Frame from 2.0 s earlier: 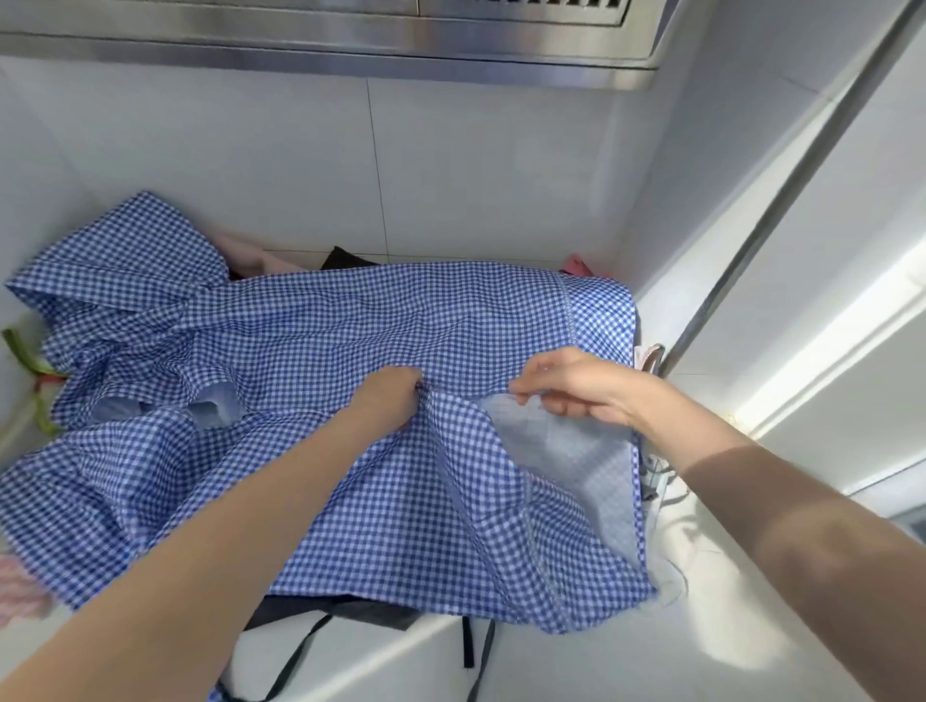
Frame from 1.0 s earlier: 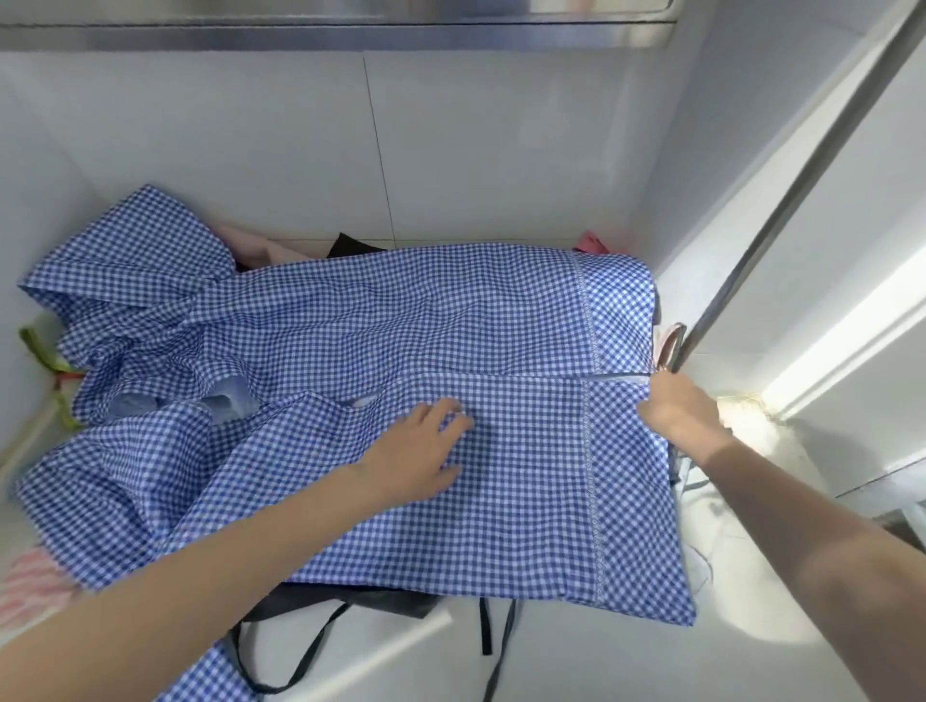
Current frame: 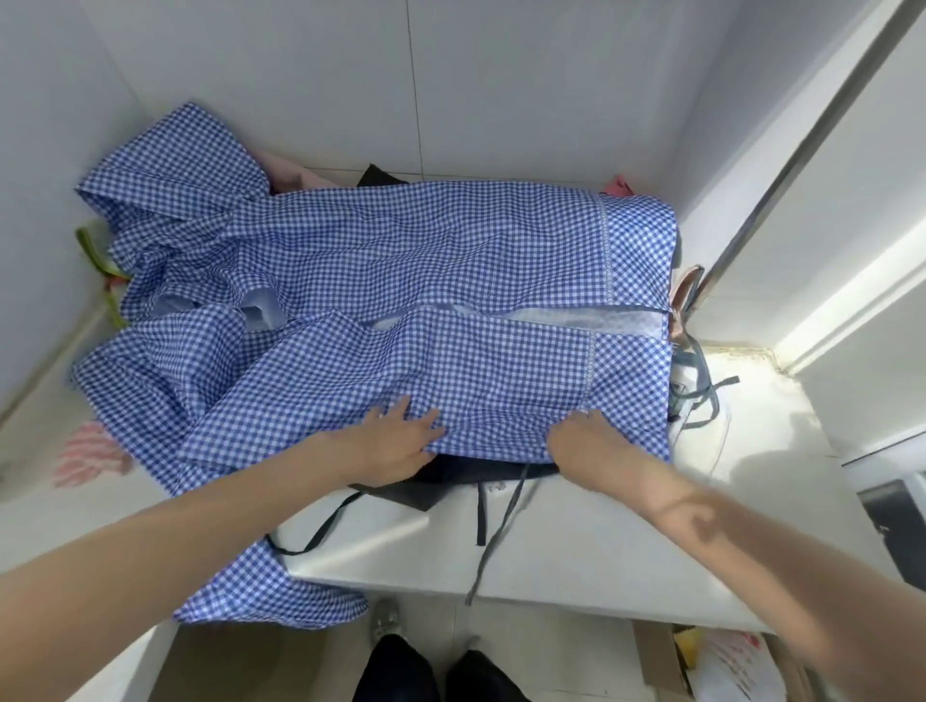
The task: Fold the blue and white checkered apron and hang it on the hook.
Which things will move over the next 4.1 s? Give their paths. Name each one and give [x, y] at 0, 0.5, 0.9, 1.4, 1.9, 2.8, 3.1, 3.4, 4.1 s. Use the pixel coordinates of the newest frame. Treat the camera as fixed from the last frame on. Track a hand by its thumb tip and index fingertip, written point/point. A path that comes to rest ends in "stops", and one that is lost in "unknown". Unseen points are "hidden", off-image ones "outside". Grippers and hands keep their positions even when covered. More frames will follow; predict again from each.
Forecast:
blue and white checkered apron: [391, 326] [418, 363] [419, 363] [409, 348] [425, 350] [398, 358] [377, 364] [372, 369] [333, 380]
left hand: [431, 447]/[447, 418] [497, 407]/[495, 382] [423, 368]/[425, 362] [437, 373]/[446, 339] [325, 338]/[334, 303] [153, 378]/[123, 367] [52, 329]/[59, 311] [157, 471]/[208, 443] [150, 469]/[142, 479]
right hand: [566, 444]/[557, 429] [633, 501]/[624, 447] [594, 379]/[584, 370] [549, 331]/[527, 301] [455, 332]/[461, 310] [335, 408]/[323, 365] [339, 389]/[326, 367] [325, 397]/[307, 368] [143, 555]/[177, 509]

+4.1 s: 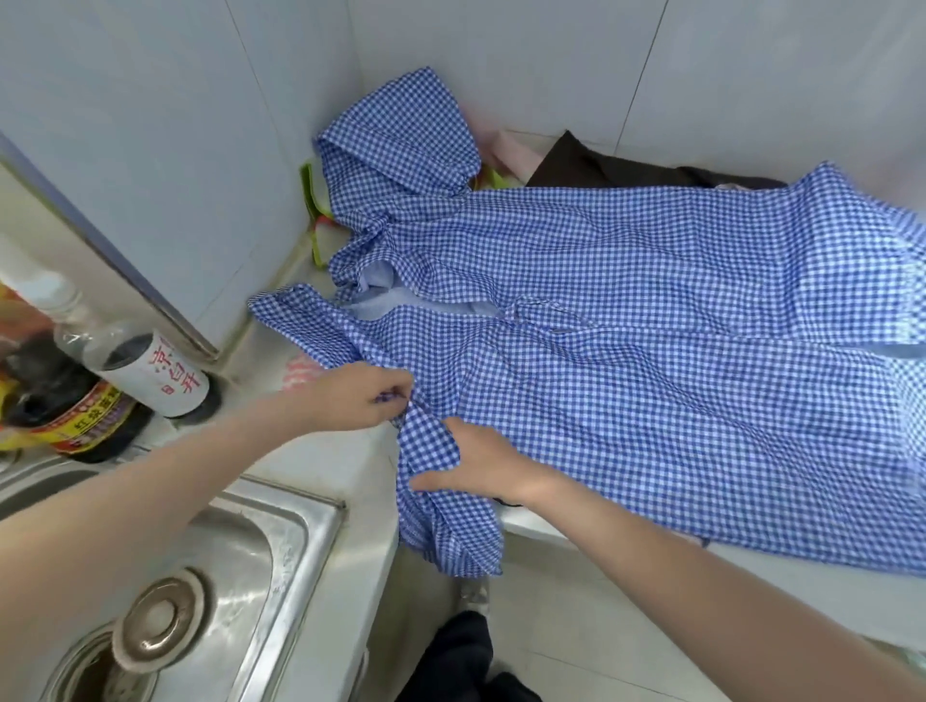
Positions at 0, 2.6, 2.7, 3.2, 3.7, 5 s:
blue and white checkered apron: [593, 340] [585, 345] [585, 346] [592, 335] [592, 328] [585, 310]
left hand: [410, 400]/[397, 409] [382, 305]/[400, 282] [440, 340]/[466, 311] [459, 299]/[471, 290] [384, 326]/[386, 332] [451, 286]/[449, 294]
right hand: [408, 479]/[418, 442] [587, 431]/[578, 348] [586, 433]/[578, 348] [561, 333]/[577, 328] [566, 345]/[561, 338] [735, 193]/[697, 178]

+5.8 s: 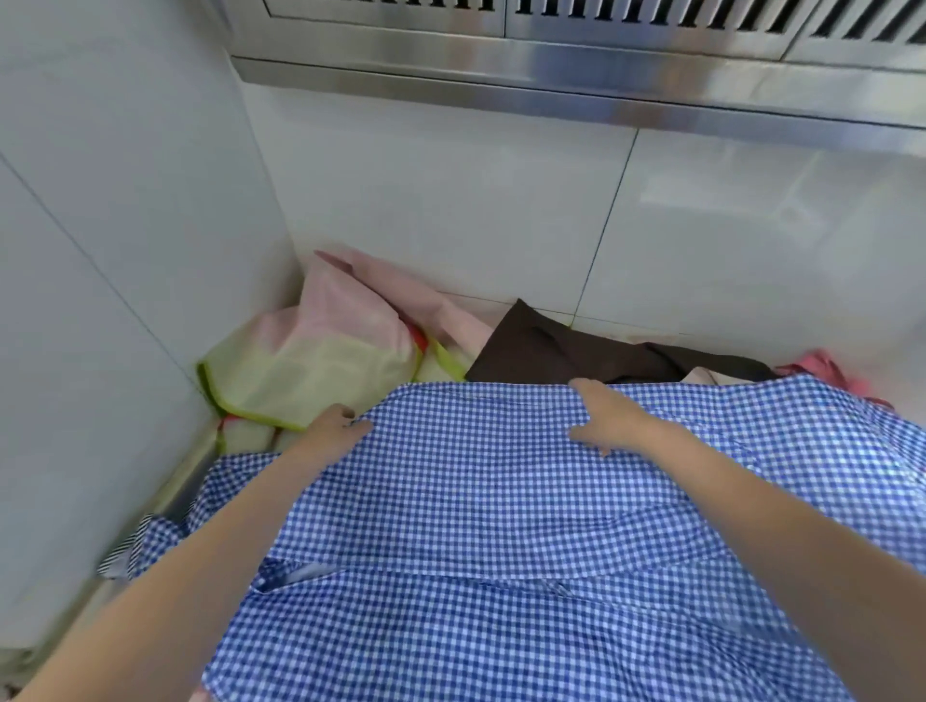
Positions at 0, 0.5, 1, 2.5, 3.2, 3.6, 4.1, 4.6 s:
blue and white checkered apron: [543, 564] [528, 547] [536, 566] [533, 589] [543, 609] [548, 627] [579, 660] [605, 663]
left hand: [371, 418]/[352, 416] [365, 361]/[356, 363] [455, 522]/[449, 482] [351, 575]/[350, 550] [203, 538]/[221, 510] outside/[424, 684] outside outside
right hand: [568, 429]/[569, 376] [581, 368]/[577, 378] [650, 461]/[624, 422] [552, 585]/[548, 580] [459, 647]/[442, 570] [530, 700]/[518, 626] outside outside

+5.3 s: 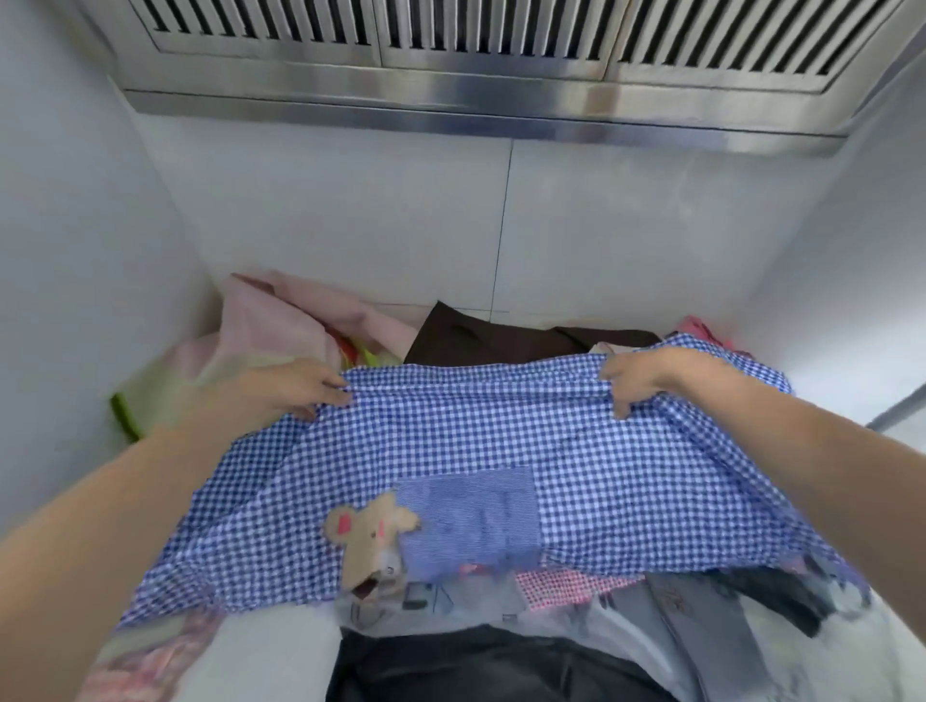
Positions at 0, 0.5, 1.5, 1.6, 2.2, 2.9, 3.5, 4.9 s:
blue and white checkered apron: [499, 470] [475, 455] [489, 461] [489, 459] [504, 448] [528, 455] [508, 464] [481, 593]
left hand: [353, 401]/[339, 416] [352, 358]/[351, 365] [532, 360]/[533, 361] [541, 358]/[543, 360] [530, 340]/[532, 353] [538, 371]/[531, 388] [545, 375]/[536, 374] [428, 508]/[420, 503]
right hand: [616, 412]/[612, 398] [574, 375]/[577, 376] [745, 337]/[735, 328] [721, 353]/[714, 349] [704, 304]/[713, 299] [772, 353]/[772, 359] [717, 367]/[704, 350] [765, 513]/[743, 483]

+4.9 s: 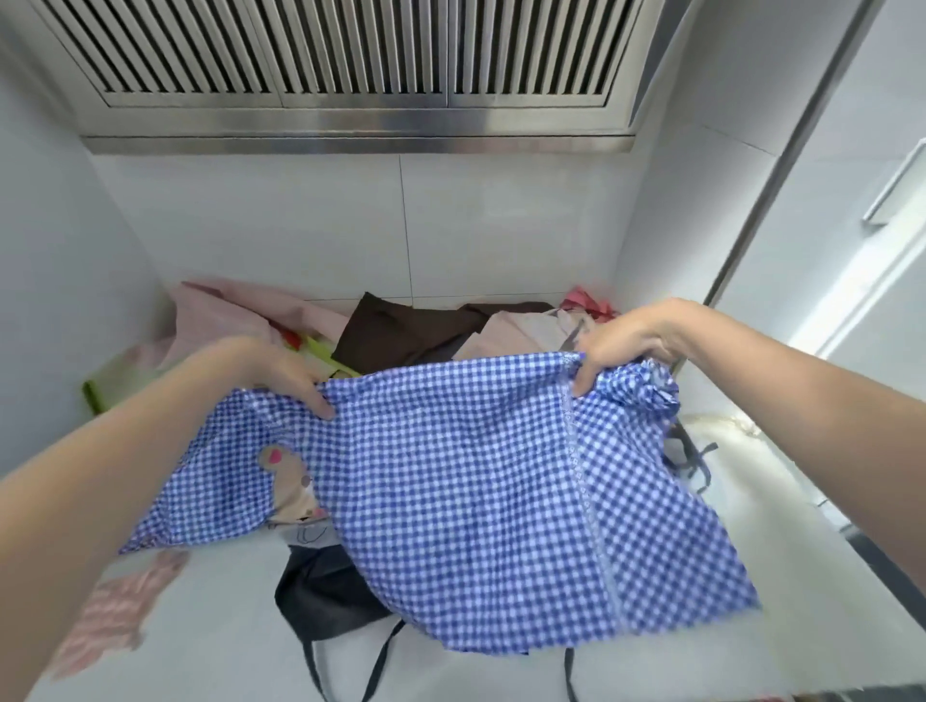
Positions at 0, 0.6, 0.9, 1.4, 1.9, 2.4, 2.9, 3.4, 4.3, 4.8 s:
blue and white checkered apron: [379, 478] [464, 479] [470, 485] [472, 483] [471, 489] [457, 476] [449, 472] [447, 476] [442, 471] [438, 476]
left hand: [337, 423]/[334, 424] [529, 413]/[513, 406] [528, 408]/[520, 403] [388, 374]/[395, 370] [254, 450]/[262, 451] [212, 413]/[190, 440] [234, 443]/[231, 438] [216, 409]/[199, 426] [244, 418]/[236, 434] [159, 421]/[156, 418]
right hand: [573, 394]/[573, 384] [731, 412]/[721, 410] [543, 420]/[537, 397] [560, 401]/[548, 410] [384, 401]/[366, 397] [403, 380]/[400, 374] [308, 404]/[311, 399] [332, 410]/[340, 394] [320, 405]/[326, 403] [305, 405]/[314, 398]

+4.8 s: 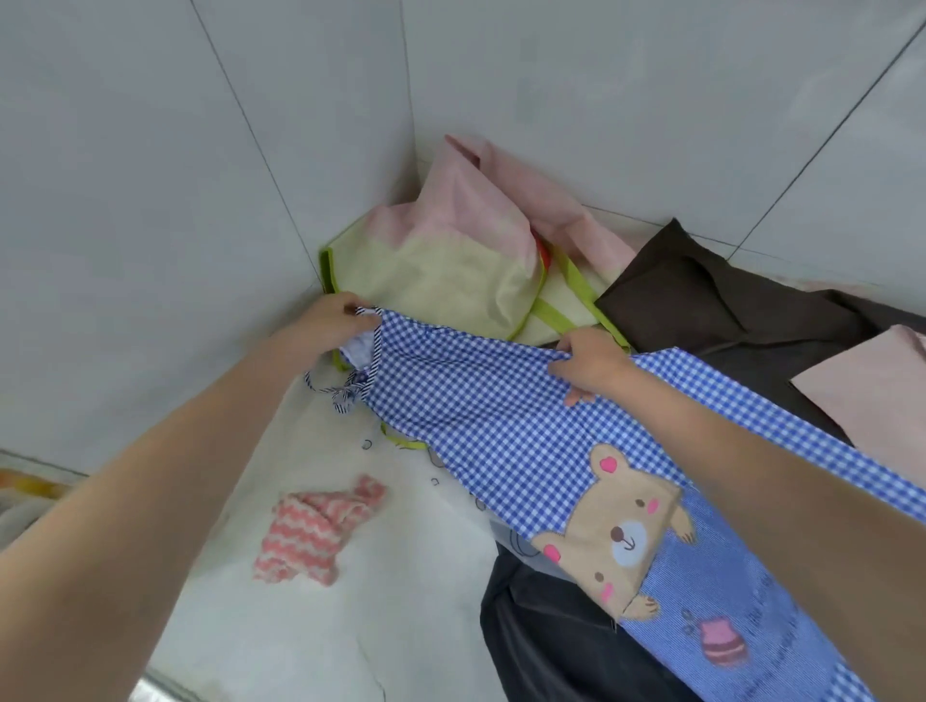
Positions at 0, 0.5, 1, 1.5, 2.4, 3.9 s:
blue and white checkered apron: [731, 564] [685, 570] [669, 580] [703, 584] [749, 575] [674, 584]
left hand: [383, 320]/[377, 310] [365, 358]/[371, 358] [380, 359]/[371, 367] [343, 357]/[341, 337] [557, 345]/[557, 340] [484, 485]/[473, 441]
right hand: [550, 363]/[557, 352] [441, 336]/[444, 348] [445, 335]/[457, 357] [464, 362]/[465, 341] [641, 376]/[659, 366] [705, 667]/[633, 596]

